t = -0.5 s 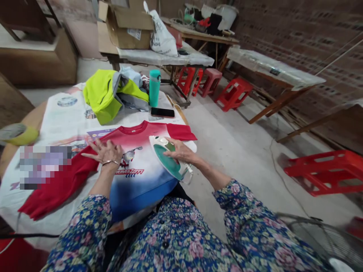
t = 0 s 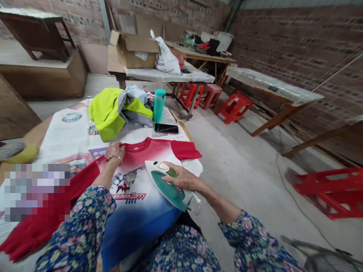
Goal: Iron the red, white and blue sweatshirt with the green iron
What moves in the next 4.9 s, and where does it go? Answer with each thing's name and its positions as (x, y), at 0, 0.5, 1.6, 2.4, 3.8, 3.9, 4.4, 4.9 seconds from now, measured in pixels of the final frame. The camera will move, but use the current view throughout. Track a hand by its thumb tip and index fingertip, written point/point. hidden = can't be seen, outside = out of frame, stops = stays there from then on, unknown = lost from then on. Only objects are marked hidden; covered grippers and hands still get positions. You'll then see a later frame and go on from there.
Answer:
green and white iron: (168, 184) (164, 174) (145, 164) (170, 167) (126, 162) (121, 174) (153, 195) (168, 164)
left hand: (122, 147)/(123, 145) (120, 144)/(120, 142) (121, 178)/(116, 168) (120, 176)/(115, 167) (113, 181)/(106, 168) (108, 181)/(97, 167) (117, 175)/(108, 166) (128, 178)/(116, 168)
right hand: (160, 180)/(157, 165) (154, 168)/(152, 156) (132, 155)/(131, 148) (160, 154)/(158, 149) (110, 156)/(109, 151) (101, 166)/(103, 162) (141, 192)/(137, 173) (160, 155)/(158, 148)

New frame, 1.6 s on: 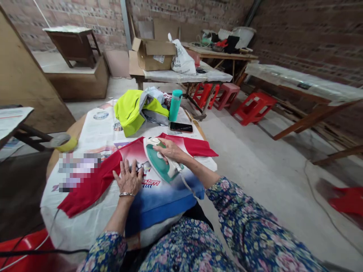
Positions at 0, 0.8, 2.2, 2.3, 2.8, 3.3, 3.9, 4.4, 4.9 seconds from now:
green and white iron: (161, 158) (184, 163) (144, 155) (141, 165) (168, 186) (182, 160) (189, 162) (195, 204) (176, 206)
left hand: (139, 170)/(134, 161) (138, 168)/(134, 159) (132, 172)/(127, 160) (128, 171)/(120, 159) (135, 167)/(128, 158) (145, 171)/(134, 161) (146, 169)/(135, 159) (144, 166)/(134, 157) (140, 164)/(135, 156)
right hand: (151, 149)/(149, 143) (175, 150)/(173, 145) (132, 148)/(131, 145) (125, 157)/(127, 153) (158, 182)/(154, 165) (175, 151)/(173, 145) (180, 152)/(179, 146) (190, 202)/(182, 182) (165, 213)/(157, 188)

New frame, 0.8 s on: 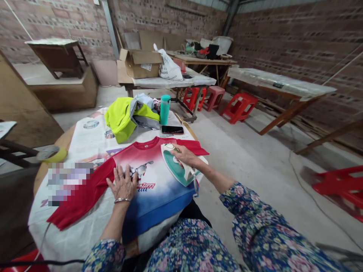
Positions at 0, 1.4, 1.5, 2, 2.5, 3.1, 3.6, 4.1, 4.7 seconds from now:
green and white iron: (178, 163) (138, 160) (135, 170) (164, 187) (176, 161) (182, 162) (191, 202) (172, 206) (187, 208)
left hand: (133, 173)/(128, 165) (127, 178)/(121, 166) (123, 178)/(113, 166) (130, 172)/(122, 165) (140, 175)/(129, 166) (141, 174)/(129, 164) (139, 171)/(128, 163) (134, 169)/(129, 162) (134, 171)/(128, 164)
right hand: (168, 152)/(166, 147) (125, 154)/(124, 150) (118, 163)/(120, 159) (154, 184)/(148, 169) (168, 153)/(166, 147) (173, 153)/(172, 147) (185, 200)/(177, 182) (161, 213)/(153, 190) (182, 210)/(171, 191)

